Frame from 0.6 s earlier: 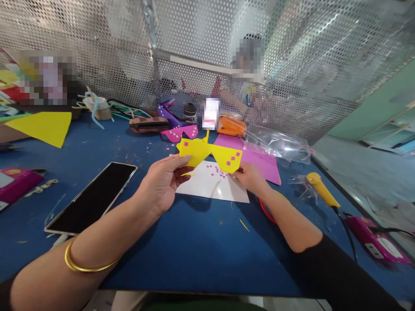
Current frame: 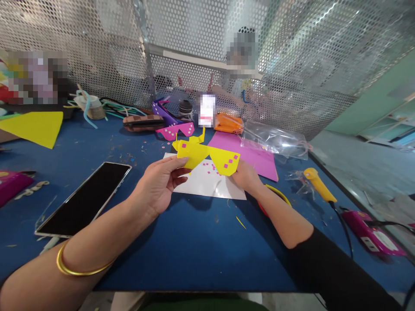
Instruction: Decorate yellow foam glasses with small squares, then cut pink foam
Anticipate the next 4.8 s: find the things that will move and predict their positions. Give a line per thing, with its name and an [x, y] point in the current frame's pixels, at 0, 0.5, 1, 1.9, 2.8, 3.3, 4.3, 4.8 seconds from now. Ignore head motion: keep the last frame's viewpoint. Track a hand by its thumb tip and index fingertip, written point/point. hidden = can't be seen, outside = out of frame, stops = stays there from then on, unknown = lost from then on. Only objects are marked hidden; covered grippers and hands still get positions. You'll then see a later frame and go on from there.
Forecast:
yellow foam glasses with pink squares: [209, 153] [210, 153] [210, 153] [207, 154] [209, 156] [210, 157] [229, 181] [229, 186]
left hand: [190, 159]/[188, 157] [190, 159]/[188, 157] [190, 158]/[189, 156] [190, 160]/[188, 158] [192, 161]/[190, 159] [192, 162]/[190, 160] [214, 181]/[204, 173] [214, 185]/[216, 185]
right hand: [224, 169]/[225, 163] [224, 169]/[224, 162] [224, 169]/[225, 163] [237, 166]/[236, 169] [225, 189]/[222, 191] [227, 186]/[225, 186] [227, 180]/[226, 185] [229, 178]/[229, 183]

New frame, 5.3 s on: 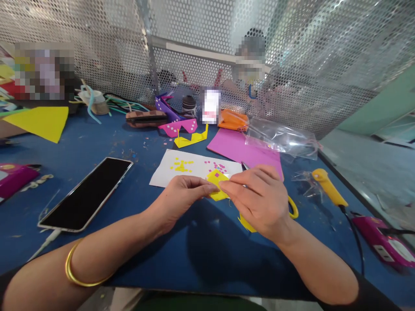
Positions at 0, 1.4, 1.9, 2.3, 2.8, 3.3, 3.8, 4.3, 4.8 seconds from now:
right hand: [229, 185]/[220, 187] [225, 194]/[214, 184] [229, 195]/[213, 183] [232, 184]/[227, 186] [227, 187]/[228, 193] [228, 187]/[229, 195] [227, 190]/[225, 195] [229, 190]/[229, 192] [224, 194]/[224, 202]

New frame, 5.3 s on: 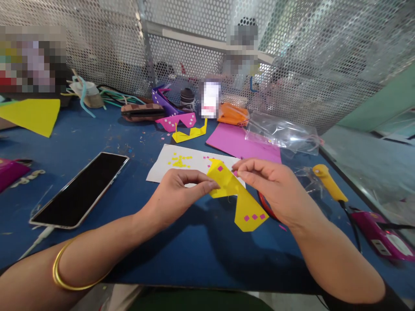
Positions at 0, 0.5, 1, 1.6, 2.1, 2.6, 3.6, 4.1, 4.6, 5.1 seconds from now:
yellow foam glasses with pink squares: [237, 190] [234, 192] [232, 193] [225, 195] [225, 196] [225, 194] [230, 190] [230, 191] [229, 190] [218, 162]
small pink foam square: [235, 171] [227, 183] [224, 182] [220, 185] [219, 185] [219, 183] [204, 201] stops
left hand: [219, 183]/[219, 189] [216, 178]/[201, 177] [212, 185]/[213, 183] [218, 185]/[218, 187] [220, 184]/[218, 188] [220, 182]/[219, 186] [211, 183]/[212, 180] [213, 179]/[202, 170] [216, 181]/[215, 182] [199, 161]/[199, 159]
right hand: [238, 171]/[236, 176] [230, 181]/[230, 186] [228, 180]/[228, 186] [225, 184]/[225, 188] [225, 184]/[225, 188] [226, 182]/[226, 187] [231, 176]/[229, 182] [228, 181]/[227, 185] [228, 177]/[228, 181] [209, 203]/[209, 205]

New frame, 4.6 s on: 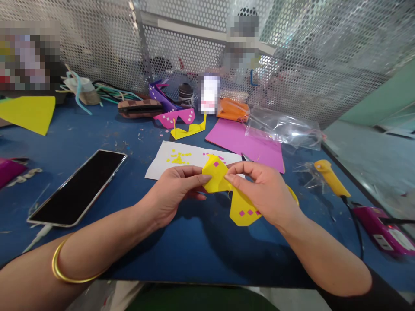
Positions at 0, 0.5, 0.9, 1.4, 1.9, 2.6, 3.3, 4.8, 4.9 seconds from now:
yellow foam glasses with pink squares: [229, 187] [217, 158] [213, 156] [214, 159] [216, 160] [226, 180] [220, 187] [221, 180] [221, 180]
small pink foam square: [204, 199] [204, 199] [202, 200] hidden hidden [224, 174] [217, 180] hidden hidden
left hand: [215, 177]/[214, 178] [198, 157]/[198, 155] [193, 154]/[194, 152] [194, 156]/[195, 155] [197, 156]/[196, 155] [212, 176]/[205, 175] [215, 184]/[218, 185] [217, 178]/[216, 181] [217, 178]/[216, 183]
right hand: [228, 174]/[227, 177] [209, 200]/[209, 202] [209, 201]/[210, 208] [205, 201]/[207, 206] [205, 201]/[201, 205] [225, 171]/[223, 176] [220, 179]/[219, 184] stops

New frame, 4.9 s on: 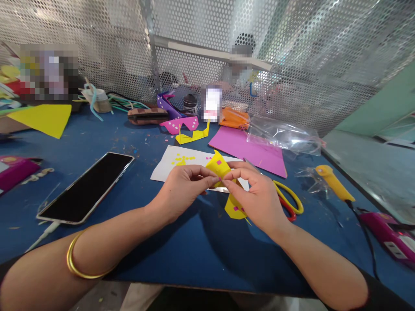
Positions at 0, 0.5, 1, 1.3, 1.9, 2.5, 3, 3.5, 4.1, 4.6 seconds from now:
yellow foam glasses with pink squares: [225, 180] [226, 180] [227, 182] [226, 185] [226, 187] [228, 188] [230, 189] stops
left hand: [222, 177]/[220, 183] [222, 178]/[221, 182] [217, 178]/[206, 171] [221, 181]/[213, 170] [224, 178]/[222, 183] [225, 178]/[221, 184] [228, 181]/[225, 186] [227, 181]/[224, 186] [228, 184]/[224, 187] [227, 184]/[221, 188]
right hand: [225, 180]/[225, 185] [226, 179]/[226, 186] [228, 176]/[226, 181] [228, 176]/[226, 181] [228, 179]/[227, 185] [229, 176]/[231, 171] [226, 178]/[230, 168] stops

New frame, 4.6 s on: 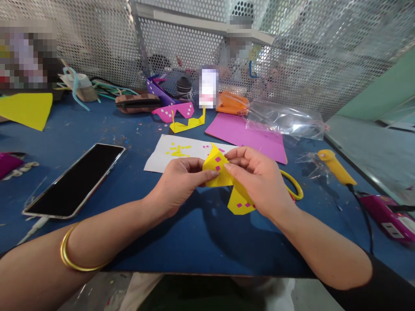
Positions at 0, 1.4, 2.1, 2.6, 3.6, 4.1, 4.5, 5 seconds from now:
yellow foam glasses with pink squares: [227, 179] [226, 184] [231, 176] [232, 177] [227, 149] [227, 147] [222, 144] [224, 143]
yellow hot glue gun: [336, 168] [336, 168] [336, 168] [336, 168] [330, 161] [339, 153] [309, 167] [248, 196]
small pink foam square: [218, 168] hidden [216, 164] [215, 165] [203, 143] [204, 142] [200, 144] [201, 148]
left hand: [223, 172]/[217, 177] [224, 177]/[219, 181] [219, 170]/[218, 170] [218, 165]/[217, 169] [205, 155]/[205, 154] [206, 156]/[203, 154] [206, 158]/[202, 157] [209, 162]/[208, 160]
right hand: [225, 164]/[224, 158] [222, 170]/[224, 160] [229, 164]/[228, 157] [229, 164]/[228, 158] [315, 163]/[335, 173] [329, 156]/[353, 163] unknown

